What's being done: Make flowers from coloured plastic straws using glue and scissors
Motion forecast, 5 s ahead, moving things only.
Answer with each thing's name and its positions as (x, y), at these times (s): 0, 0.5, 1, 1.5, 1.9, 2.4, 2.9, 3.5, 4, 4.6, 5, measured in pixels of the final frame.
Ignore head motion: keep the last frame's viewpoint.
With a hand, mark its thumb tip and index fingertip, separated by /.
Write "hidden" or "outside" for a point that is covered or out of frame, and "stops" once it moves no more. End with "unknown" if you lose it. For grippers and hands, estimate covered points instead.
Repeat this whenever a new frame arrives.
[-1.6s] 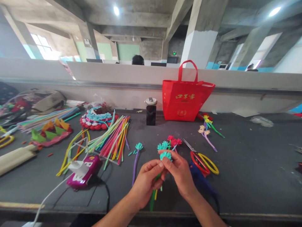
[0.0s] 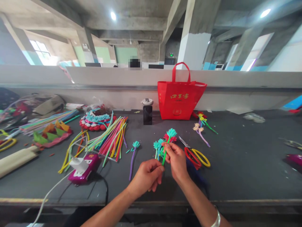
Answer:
teal straw flower with green stem: (168, 145) (161, 162) (140, 155) (141, 158) (144, 160) (150, 155) (148, 155) (150, 150) (144, 152) (125, 143) (132, 146)
teal straw flower with purple stem: (133, 160) (133, 160) (133, 160) (133, 160) (133, 160) (131, 157) (141, 154) (143, 153) (144, 152) (125, 143) (132, 146)
left hand: (165, 167)/(161, 174) (154, 151)/(157, 151) (140, 143)/(141, 145) (143, 146)/(144, 149) (145, 147)/(146, 153) (140, 151)/(137, 155) (148, 151)/(147, 152) (150, 154)/(148, 153) (147, 150)/(149, 153) (130, 137)/(131, 139) (138, 139)/(138, 142)
right hand: (165, 143)/(162, 145) (158, 150)/(154, 155) (142, 164)/(141, 173) (148, 162)/(147, 166) (143, 166)/(147, 176) (148, 158)/(147, 166) (147, 163)/(151, 174) (146, 162)/(143, 160) (145, 164)/(144, 172) (129, 197)/(132, 210) (157, 152)/(162, 162)

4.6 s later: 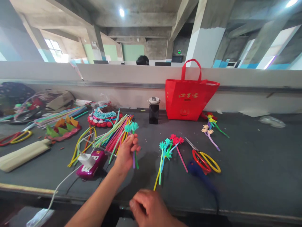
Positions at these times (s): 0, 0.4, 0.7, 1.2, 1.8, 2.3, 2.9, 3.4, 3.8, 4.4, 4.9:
teal straw flower with green stem: (132, 143) (139, 145) (141, 147) (143, 147) (144, 146) (149, 145) stops
teal straw flower with purple stem: (134, 143) (140, 146) (143, 147) (143, 146) (145, 145) (152, 144) stops
teal straw flower with light blue stem: (165, 156) (165, 156) (166, 157) (167, 147) (167, 144) (162, 142) (137, 151) (134, 151) (146, 155) (156, 154) (164, 150)
left hand: (138, 136)/(138, 137) (145, 139)/(144, 141) (148, 140)/(146, 142) (149, 143)/(148, 141) (150, 144)/(148, 137) (151, 139)/(152, 138) (149, 144)/(152, 144) (149, 144)/(158, 148) (158, 151)/(164, 159) (164, 158)/(160, 170) (164, 160)/(166, 171)
right hand: (135, 197)/(138, 211) (164, 153)/(168, 163) (163, 159)/(166, 168) (166, 154)/(167, 162) (165, 155)/(165, 162) (161, 159)/(160, 164) (151, 171)/(152, 179) (155, 165)/(155, 170) (168, 158)/(166, 156) (171, 161)/(169, 159) (179, 162)/(176, 159)

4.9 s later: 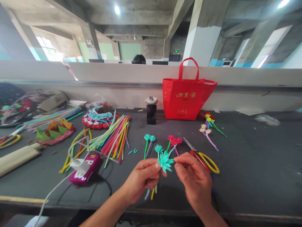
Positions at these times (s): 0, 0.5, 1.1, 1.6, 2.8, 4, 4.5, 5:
left hand: (162, 165)/(164, 176) (163, 167)/(164, 181) (165, 169)/(166, 182) (160, 164)/(159, 176) (167, 168)/(168, 170) (161, 168)/(159, 173) (165, 167)/(164, 171) (164, 165)/(163, 169)
right hand: (177, 166)/(174, 163) (175, 168)/(173, 168) (176, 166)/(174, 173) (176, 165)/(171, 163) (175, 162)/(173, 168) (173, 166)/(170, 167) stops

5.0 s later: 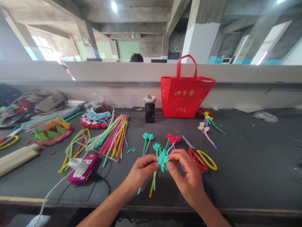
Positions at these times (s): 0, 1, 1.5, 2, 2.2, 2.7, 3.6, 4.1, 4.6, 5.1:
teal straw flower with light blue stem: (153, 173) (148, 170) (148, 171) (150, 171) (150, 170) (148, 171) (147, 172) (148, 173) (147, 174) (147, 177)
left hand: (161, 163)/(161, 167) (157, 160)/(154, 163) (155, 159)/(152, 163) (159, 161)/(157, 163) (160, 160)/(160, 162) (156, 159)/(157, 163) (156, 159)/(156, 165) (158, 161)/(155, 165) (155, 160)/(155, 165) (155, 162)/(154, 168)
right hand: (169, 163)/(168, 163) (172, 162)/(172, 153) (168, 156)/(165, 151) (166, 155)/(164, 158) (166, 156)/(165, 161) (165, 157)/(163, 155) (167, 155)/(163, 156) (166, 156)/(165, 160) (167, 156)/(163, 157) (165, 158)/(162, 158)

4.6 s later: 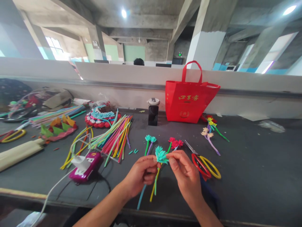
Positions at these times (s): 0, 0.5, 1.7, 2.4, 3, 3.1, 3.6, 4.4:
left hand: (159, 163)/(158, 168) (158, 164)/(157, 171) (159, 162)/(158, 167) (161, 166)/(160, 171) (158, 168)/(155, 172) (158, 169)/(156, 173) (160, 170)/(158, 173) (158, 164)/(157, 169)
right hand: (171, 160)/(167, 160) (168, 161)/(165, 161) (169, 159)/(167, 160) (168, 160)/(168, 167) (165, 164)/(163, 157) (165, 163)/(163, 158) (166, 161)/(163, 161) (167, 161)/(163, 157)

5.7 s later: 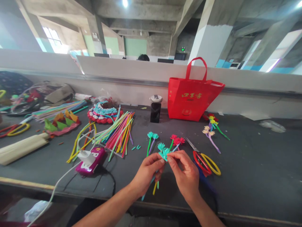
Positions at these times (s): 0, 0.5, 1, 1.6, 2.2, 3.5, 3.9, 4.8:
left hand: (166, 160)/(163, 165) (165, 160)/(165, 164) (166, 161)/(164, 166) (161, 156)/(163, 162) (165, 160)/(164, 164) (162, 158)/(160, 162) (162, 156)/(158, 162) (162, 156)/(157, 162)

